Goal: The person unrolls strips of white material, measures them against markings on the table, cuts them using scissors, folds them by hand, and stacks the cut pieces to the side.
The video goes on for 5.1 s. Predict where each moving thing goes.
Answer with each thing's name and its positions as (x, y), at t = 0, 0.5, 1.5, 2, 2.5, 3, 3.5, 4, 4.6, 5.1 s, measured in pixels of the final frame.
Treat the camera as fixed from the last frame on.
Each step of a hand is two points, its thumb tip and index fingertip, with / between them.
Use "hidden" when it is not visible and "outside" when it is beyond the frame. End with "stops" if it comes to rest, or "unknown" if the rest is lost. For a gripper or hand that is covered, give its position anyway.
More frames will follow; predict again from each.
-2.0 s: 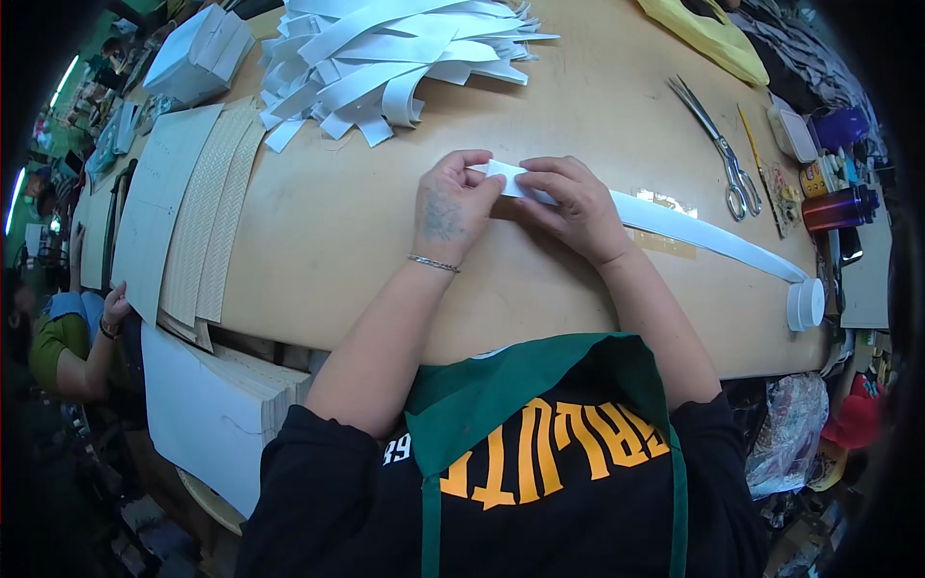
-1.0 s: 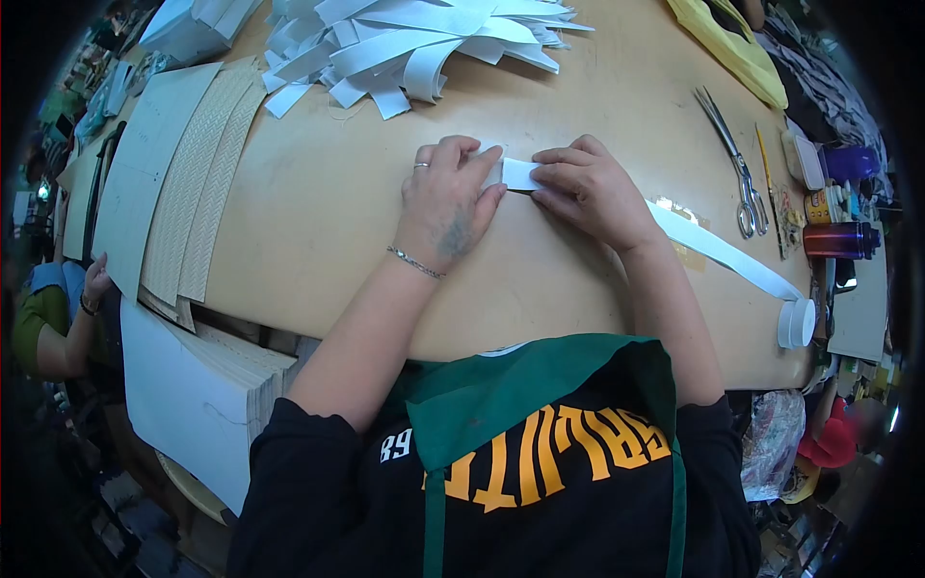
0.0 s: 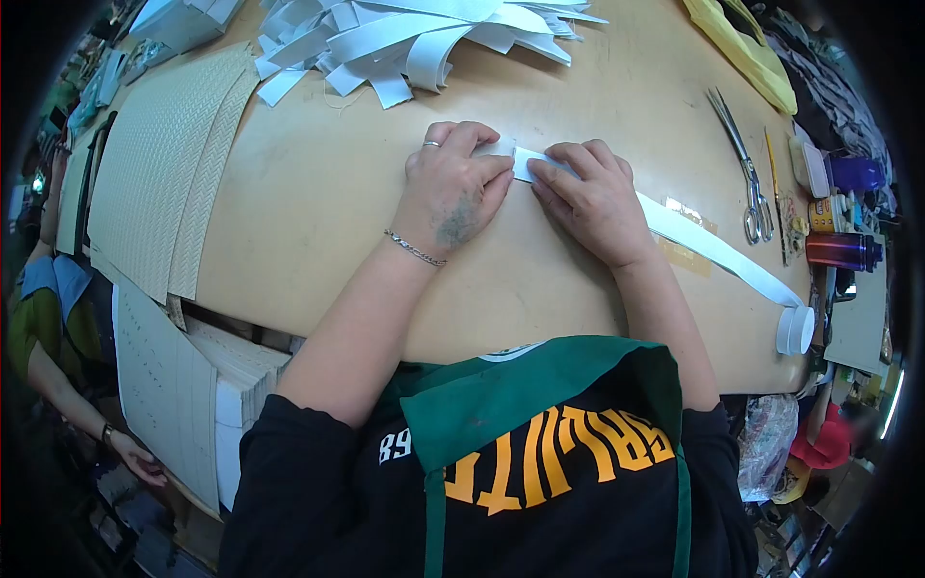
metal scissors: (746, 162) (746, 162) (746, 162) (746, 162) (746, 162) (746, 162) (746, 162) (746, 162) (742, 164) (763, 187)
long white strip with roll: (668, 224) (663, 221) (663, 222) (668, 223) (663, 217) (673, 223) (700, 234) (707, 240) stops
left hand: (502, 176)/(503, 166) (502, 172)/(506, 163) (484, 198)/(501, 190) (510, 196)/(529, 185) (521, 201)/(553, 182) (509, 204)/(555, 186) (513, 205)/(558, 184) (648, 196)/(650, 149) (653, 215)/(650, 150) unknown
right hand: (543, 186)/(537, 169) (541, 187)/(530, 165) (544, 192)/(533, 168) (542, 190)/(533, 165) (662, 238)/(657, 189) (692, 242)/(689, 217) (631, 252)/(644, 224) (633, 251)/(643, 226) (752, 221)/(760, 212) (764, 226)/(764, 243)

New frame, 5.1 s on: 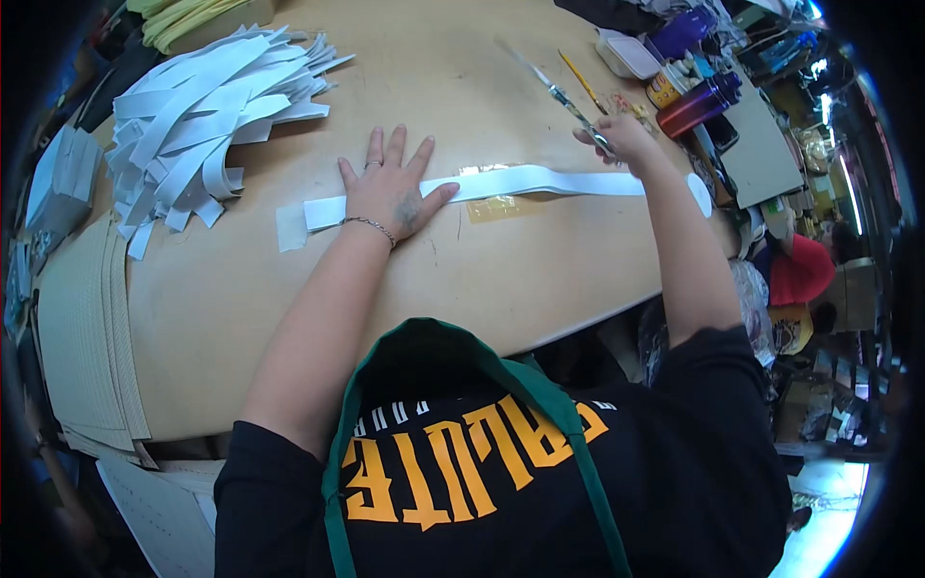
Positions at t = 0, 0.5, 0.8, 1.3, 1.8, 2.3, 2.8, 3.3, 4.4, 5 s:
metal scissors: (564, 101) (538, 305) (526, 295) (515, 261) (511, 257) (509, 252) (527, 245) (560, 95) stops
right hand: (579, 133)/(590, 147) (561, 355)/(559, 386) (545, 329)/(537, 372) (526, 290)/(526, 340) (513, 293)/(525, 344) (502, 298)/(522, 342) (533, 303)/(536, 332) (576, 132)/(584, 130) (474, 195)/(475, 174) (465, 212)/(477, 188)

